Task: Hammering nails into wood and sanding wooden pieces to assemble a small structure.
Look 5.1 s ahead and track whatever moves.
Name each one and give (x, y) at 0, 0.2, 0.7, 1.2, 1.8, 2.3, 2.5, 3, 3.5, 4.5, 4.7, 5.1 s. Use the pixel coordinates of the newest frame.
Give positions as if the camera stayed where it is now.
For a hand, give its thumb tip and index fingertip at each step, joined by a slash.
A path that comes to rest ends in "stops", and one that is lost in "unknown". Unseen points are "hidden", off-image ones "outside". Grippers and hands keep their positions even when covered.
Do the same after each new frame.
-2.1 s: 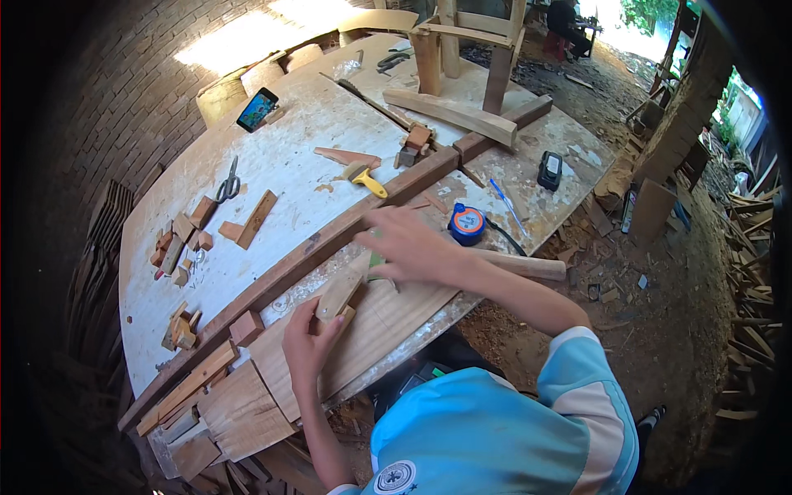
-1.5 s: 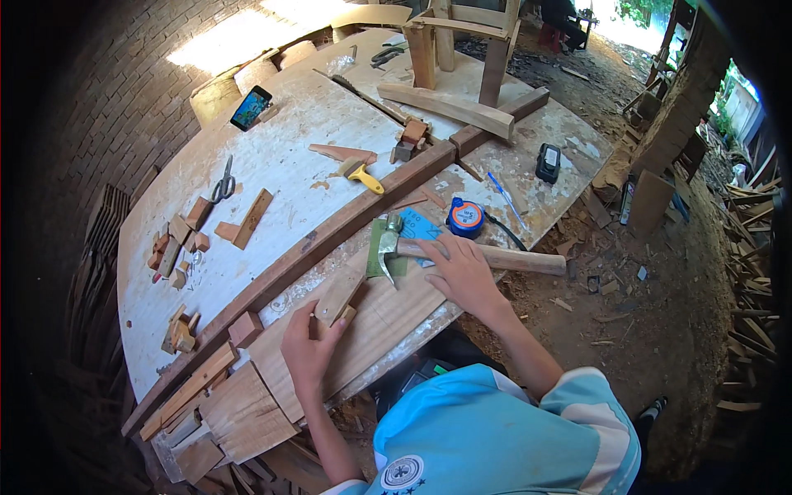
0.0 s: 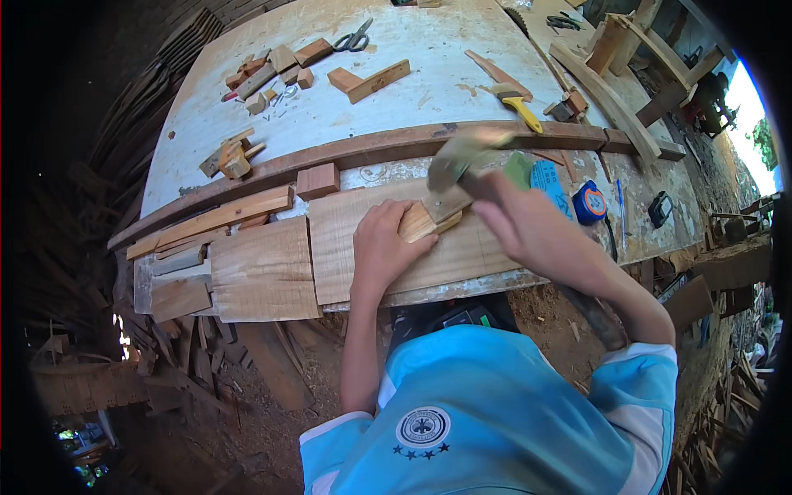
claw hammer with wooden handle: (514, 217) (516, 226) (505, 228) (498, 229) (505, 221) (490, 239) (519, 222) (547, 234) (563, 246) stops
wooden block with nailed flat slat: (431, 215) (429, 217) (427, 217) (425, 216) (432, 214) (427, 215) (435, 211) (418, 201) (444, 195) (462, 210) (464, 216) (445, 217)
left hand: (431, 240)/(411, 208) (430, 239)/(409, 207) (431, 238)/(408, 208) (432, 238)/(408, 208) (433, 239)/(410, 208) (432, 238)/(409, 207) (434, 237)/(411, 203) (419, 191)/(414, 172) (427, 200)/(411, 159) (446, 216)/(428, 174) (438, 214)/(424, 172) (430, 223)/(449, 166)
right hand: (482, 210)/(487, 198) (482, 207)/(491, 205) (472, 214)/(477, 203) (467, 222)/(476, 200) (469, 225)/(478, 197) (472, 232)/(481, 214) (498, 219)/(508, 205) (528, 220)/(539, 194) (451, 219)/(469, 145) (466, 233)/(476, 165) (472, 238)/(470, 174) (452, 256)/(452, 181)

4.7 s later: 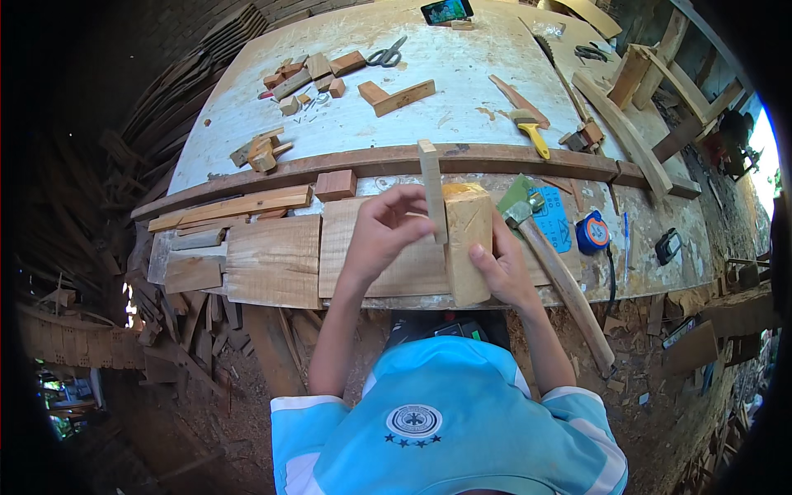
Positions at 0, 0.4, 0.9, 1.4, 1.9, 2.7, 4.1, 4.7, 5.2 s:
claw hammer with wooden handle: (553, 266) (553, 266) (553, 266) (553, 266) (542, 249) (473, 246) (462, 254) (486, 250) (557, 256)
wooden block with nailed flat slat: (462, 229) (438, 225) (441, 238) (455, 262) (411, 223) (412, 227) (413, 233) (412, 225) (418, 222)
left hand: (435, 224)/(430, 184) (414, 225)/(449, 180) (434, 263)/(430, 179) (420, 257)/(404, 174) (399, 245)/(381, 212) (411, 249)/(392, 219) (416, 246)/(394, 220) (413, 248)/(391, 222) (399, 244)/(394, 212)
right hand: (465, 250)/(473, 191) (440, 262)/(451, 194) (447, 287)/(458, 210) (446, 250)/(437, 261) (524, 231)/(541, 202) (444, 233)/(447, 212) (422, 223)/(430, 209) (445, 230)/(450, 214) (521, 242)/(528, 217)

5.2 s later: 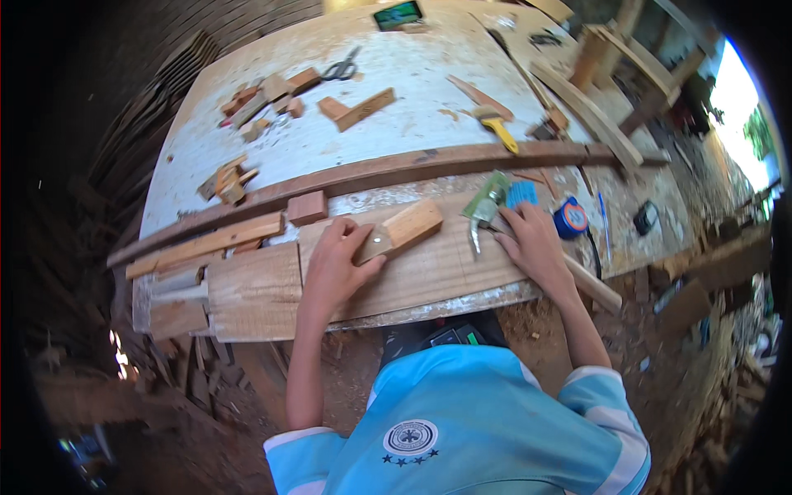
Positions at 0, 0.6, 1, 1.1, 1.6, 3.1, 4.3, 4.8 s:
wooden block with nailed flat slat: (396, 234) (392, 231) (399, 224) (400, 225) (396, 234) (379, 246) (383, 230) (383, 226)
pale narrow wooden stick: hidden hidden hidden hidden hidden (417, 225) (354, 202) (425, 158)
left hand: (381, 260)/(370, 227) (369, 259)/(357, 227) (398, 253)/(384, 207) (395, 255)/(383, 204) (412, 261)/(373, 224) (407, 200)/(402, 181) (379, 228)/(361, 172) (396, 248)/(366, 196)
right hand: (501, 238)/(504, 212) (487, 238)/(498, 214) (491, 242)/(500, 216) (502, 262)/(503, 236) (607, 241)/(608, 231) (420, 236)/(420, 205) (405, 200)/(380, 184) (450, 184)/(441, 162)

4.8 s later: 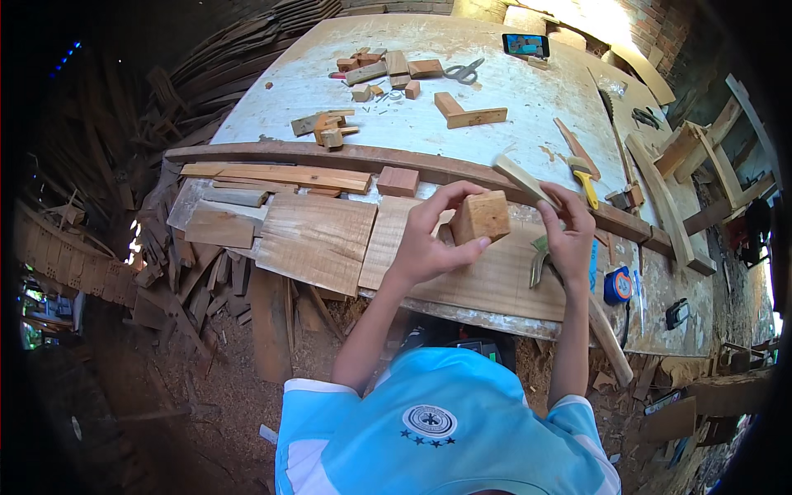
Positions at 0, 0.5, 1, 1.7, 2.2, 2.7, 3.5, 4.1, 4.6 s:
wooden block with nailed flat slat: (476, 220) (477, 221) (465, 237) (520, 263) (452, 240) (470, 236) (309, 127) stops
pale narrow wooden stick: (526, 181) (538, 218) stops
yellowish wooden structure with pegs and slats: (327, 129) (327, 129) (327, 129) (327, 129) (327, 129) (327, 129) (327, 129) (323, 113) (391, 108)
left hand: (480, 244)/(472, 190) (467, 205)/(475, 172) (408, 102)/(406, 92) (411, 138)/(407, 132) (408, 123)/(406, 122) (460, 261)/(472, 219) (334, 128)/(311, 119) (300, 106)/(300, 104) (337, 116)/(346, 102)
right hand: (538, 211)/(538, 190) (441, 253)/(463, 216) (436, 262)/(461, 235) (479, 272)/(504, 234) (455, 265)/(440, 221) (621, 359)/(636, 345) (592, 306)/(601, 302) (573, 307)/(596, 295) (576, 306)/(601, 292)

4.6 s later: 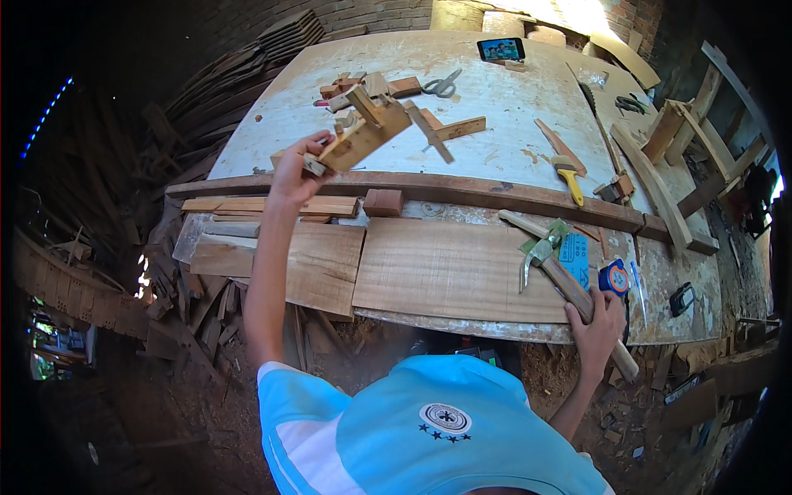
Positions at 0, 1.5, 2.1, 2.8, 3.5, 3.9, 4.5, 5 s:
yellowish wooden structure with pegs and slats: (366, 134) (414, 214) (437, 209) (456, 219) (490, 197) (473, 195) (500, 203) (526, 237)
small wooden peg: hidden hidden hidden hidden hidden hidden (470, 262) (460, 245)
left hand: (318, 146)/(327, 131) (389, 199)/(397, 209) (423, 239)/(418, 231) (417, 268)/(414, 211) (462, 256)/(450, 223) (401, 220)/(429, 192) (469, 271)/(467, 257) (462, 261)/(458, 228)
right hand: (573, 307)/(598, 289) (462, 259)/(471, 233) (450, 274)/(451, 246) (471, 315)/(463, 286) (505, 271)/(480, 245) (485, 278)/(480, 251) (551, 252)/(516, 259) (534, 321)/(492, 280)

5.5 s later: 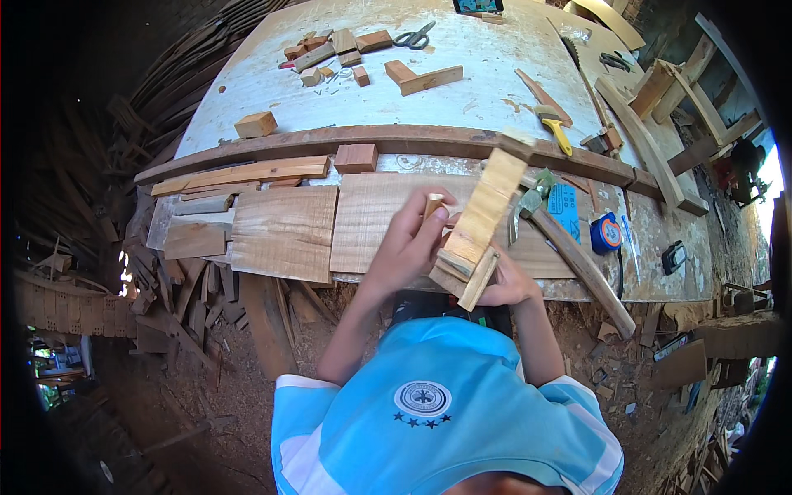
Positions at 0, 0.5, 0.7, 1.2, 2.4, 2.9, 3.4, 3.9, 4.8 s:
yellowish wooden structure with pegs and slats: (484, 217) (510, 208) (519, 228) (513, 268) (526, 238) (500, 229) (490, 220) (397, 197) (305, 102)
small wooden peg: (433, 207) (425, 217) (436, 234) (439, 248) (477, 262) (465, 259) (442, 250) hidden hidden
left hand: (440, 209)/(446, 200) (426, 225)/(436, 191) (434, 246)/(447, 213) (444, 264)/(458, 227) (462, 271)/(482, 244) (465, 269)/(484, 243) (442, 257)/(445, 237) (362, 180)/(398, 169) (315, 121)/(305, 110)
right hand: (459, 293)/(452, 222) (451, 268)/(482, 178) (447, 272)/(497, 179) (465, 277)/(483, 212) (549, 249)/(484, 206) (529, 226)/(474, 220) (484, 227)/(457, 214) (408, 242)/(425, 176) (464, 242)/(461, 225)

